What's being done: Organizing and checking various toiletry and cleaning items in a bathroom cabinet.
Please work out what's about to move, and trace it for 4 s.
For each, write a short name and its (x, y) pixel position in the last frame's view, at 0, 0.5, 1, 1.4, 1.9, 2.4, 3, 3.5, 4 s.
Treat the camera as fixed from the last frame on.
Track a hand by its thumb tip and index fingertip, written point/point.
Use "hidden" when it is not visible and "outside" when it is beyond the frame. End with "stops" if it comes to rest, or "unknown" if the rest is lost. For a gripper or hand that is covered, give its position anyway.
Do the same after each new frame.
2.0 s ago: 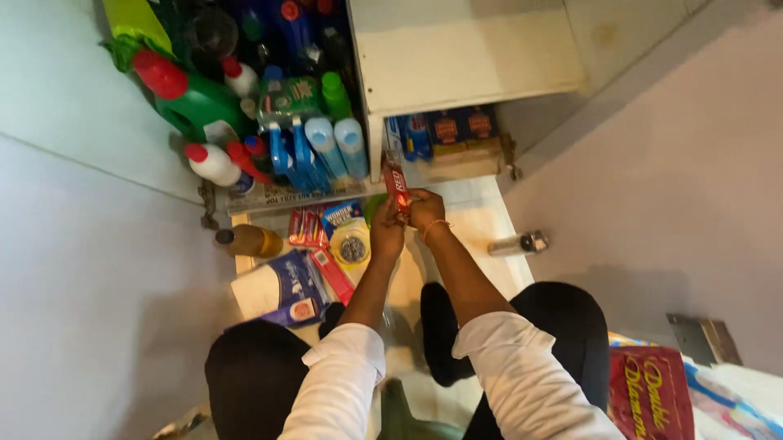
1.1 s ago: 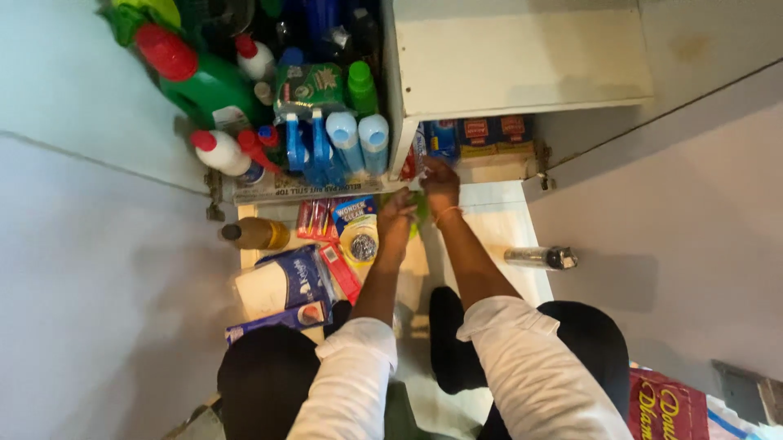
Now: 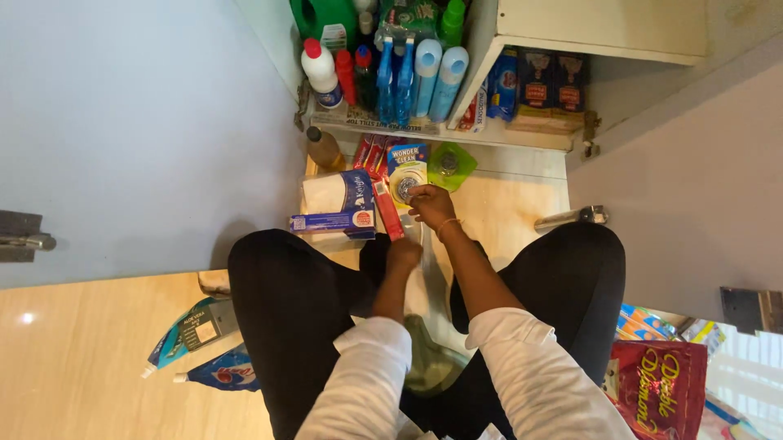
red and blue Colgate MaxFresh toothpaste box: (332, 221) (334, 231) (379, 174) (470, 153) (481, 149) (488, 149) (478, 144) stops
left hand: (404, 239)/(399, 237) (405, 245)/(400, 240) (411, 219)/(410, 214) (424, 104)/(441, 100) (440, 98)/(474, 103) (448, 88)/(496, 87) (479, 134)/(469, 108) (472, 127)/(461, 99) (475, 127)/(462, 96)
right hand: (409, 199)/(409, 192) (372, 254)/(365, 219) (421, 189)/(413, 185) (477, 212)/(492, 191) (468, 212)/(471, 172) (457, 213)/(457, 178) (448, 209)/(478, 174) (446, 210)/(472, 172) (447, 201)/(466, 170)

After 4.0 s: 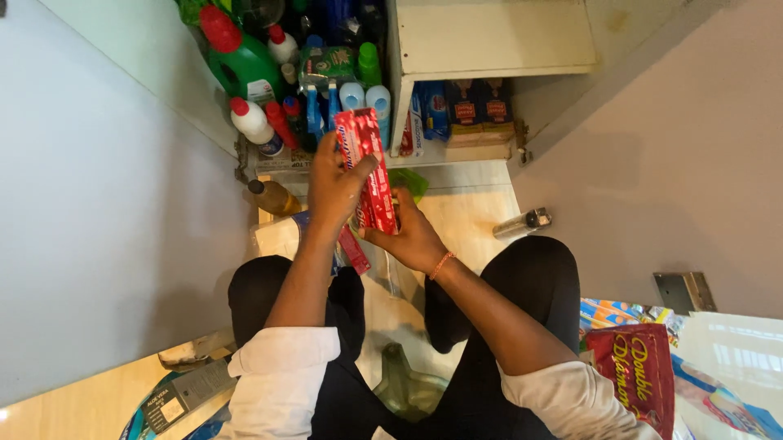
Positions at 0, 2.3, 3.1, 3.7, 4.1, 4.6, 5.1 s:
red and blue Colgate MaxFresh toothpaste box: (368, 171) (440, 146) (413, 155) (397, 167) (387, 154) (419, 171) (412, 164)
left hand: (373, 157)/(357, 130) (568, 340)/(586, 335) (393, 153)/(398, 133) (374, 159)/(401, 132) (393, 158)/(382, 133) (387, 162)/(384, 139) (411, 175)/(392, 135)
right hand: (362, 231)/(379, 198) (427, 189)/(437, 166) (421, 213)/(410, 168) (413, 200)/(396, 181) (404, 195)/(403, 173) (443, 177)/(393, 206) (436, 179)/(405, 184)

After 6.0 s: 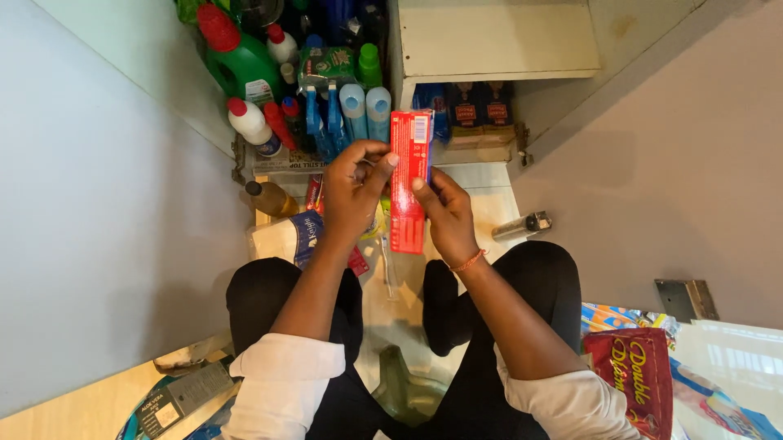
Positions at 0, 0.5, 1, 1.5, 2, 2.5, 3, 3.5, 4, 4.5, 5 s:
red and blue Colgate MaxFresh toothpaste box: (410, 180) (420, 164) (416, 168) (400, 194) (391, 186) (386, 189) (380, 196) (390, 203) (393, 183) (397, 181) (409, 188)
left hand: (393, 157)/(391, 154) (415, 180)/(399, 144) (416, 188)/(401, 144) (379, 161)/(376, 144) (384, 164)/(384, 140) (368, 171)/(382, 148) (362, 187)/(383, 162) (393, 187)/(397, 143) (388, 164)/(383, 130) (386, 161)/(387, 133) (397, 169)/(400, 138)
right hand: (417, 182)/(408, 175) (408, 197)/(419, 164) (408, 196)/(423, 166) (382, 219)/(389, 182) (379, 218)/(394, 186) (375, 220)/(396, 188) (377, 224)/(402, 182) (380, 225)/(386, 188) (379, 220)/(393, 189) (395, 207)/(410, 163) (426, 182)/(422, 167)

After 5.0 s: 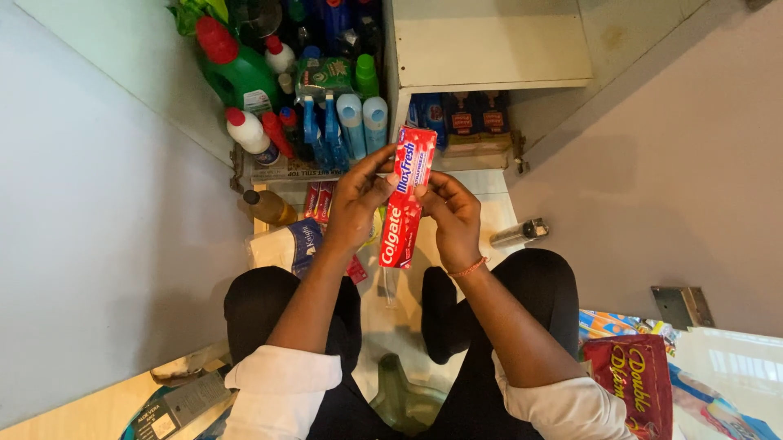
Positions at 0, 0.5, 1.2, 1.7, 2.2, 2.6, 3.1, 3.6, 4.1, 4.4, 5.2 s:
red and blue Colgate MaxFresh toothpaste box: (406, 197) (437, 168) (380, 189) (429, 230) (429, 168) (427, 152) (418, 137) stops
red Closeup toothpaste box: (355, 268) (355, 268) (355, 268) (355, 268) (355, 268) (355, 268) (355, 268) (355, 268) (355, 268) (338, 273) (334, 235)
left hand: (393, 177)/(396, 147) (424, 231)/(413, 196) (333, 167)/(301, 117) (413, 224)/(402, 186) (419, 207)/(414, 197) (406, 210)/(408, 207) (415, 218)/(416, 212) (399, 234)/(398, 232) (355, 272)/(353, 264) (360, 271)/(355, 261) (371, 287)/(358, 292)
right hand: (422, 190)/(418, 175) (451, 176)/(445, 165) (414, 238)/(410, 203) (401, 261)/(401, 251) (417, 207)/(423, 211) (412, 201)/(424, 191) (431, 194)/(435, 183) (395, 217)/(392, 213) (368, 251)/(368, 248) (365, 296)/(355, 281) (348, 256)/(346, 249)

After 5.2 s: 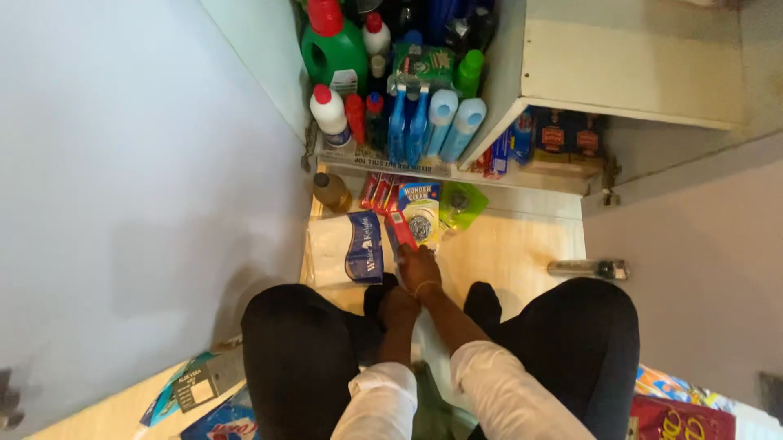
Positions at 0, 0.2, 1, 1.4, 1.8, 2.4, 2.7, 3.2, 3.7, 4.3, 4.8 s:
red Closeup toothpaste box: (403, 238) (425, 251) (611, 314) (614, 277) (611, 254) (657, 274) (672, 265) (669, 260) (643, 243) (635, 242) (593, 241)
left hand: (419, 293)/(404, 293) (426, 281)/(413, 281) (529, 232)/(549, 199) (540, 218)/(550, 187) (546, 219)/(543, 188) (560, 232)/(559, 184) (538, 212)/(529, 176) (527, 198)/(512, 160) (501, 181)/(490, 140) (481, 167)/(488, 141) (460, 165)/(464, 125)
right hand: (403, 256)/(402, 249) (420, 248)/(423, 239) (509, 291)/(550, 227) (517, 270)/(558, 226) (544, 247)/(561, 215) (562, 256)/(586, 205) (565, 240)/(618, 203) (582, 238)/(616, 197) (600, 225)/(640, 194) (660, 220)/(637, 190) (579, 232)/(576, 204)

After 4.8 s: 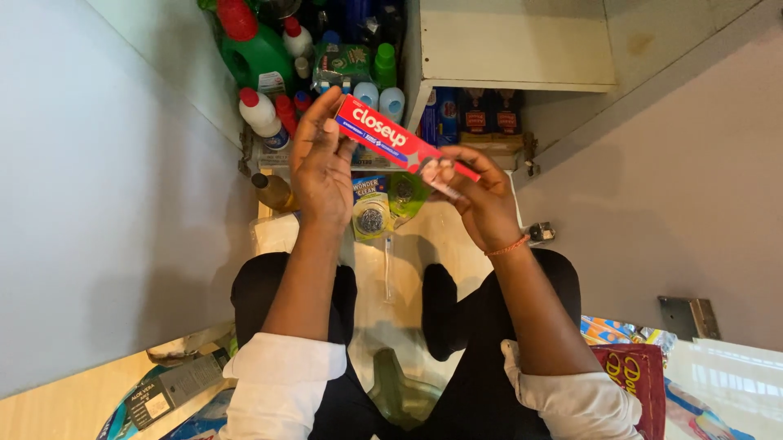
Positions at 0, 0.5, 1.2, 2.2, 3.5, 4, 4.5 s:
red Closeup toothpaste box: (407, 149) (393, 183) (415, 178) (415, 175) (435, 169) (428, 177) (426, 180)
left hand: (325, 122)/(329, 92) (364, 128)/(375, 108) (398, 160)/(391, 103) (389, 142)/(391, 146) (424, 189)/(419, 141) (423, 199)/(422, 154) (428, 197)/(414, 161)
right hand: (450, 173)/(447, 151) (392, 223)/(394, 185) (417, 192)/(414, 171) (411, 195)/(418, 167) (413, 197)/(445, 159) (417, 193)/(449, 158) (418, 195)/(443, 161)

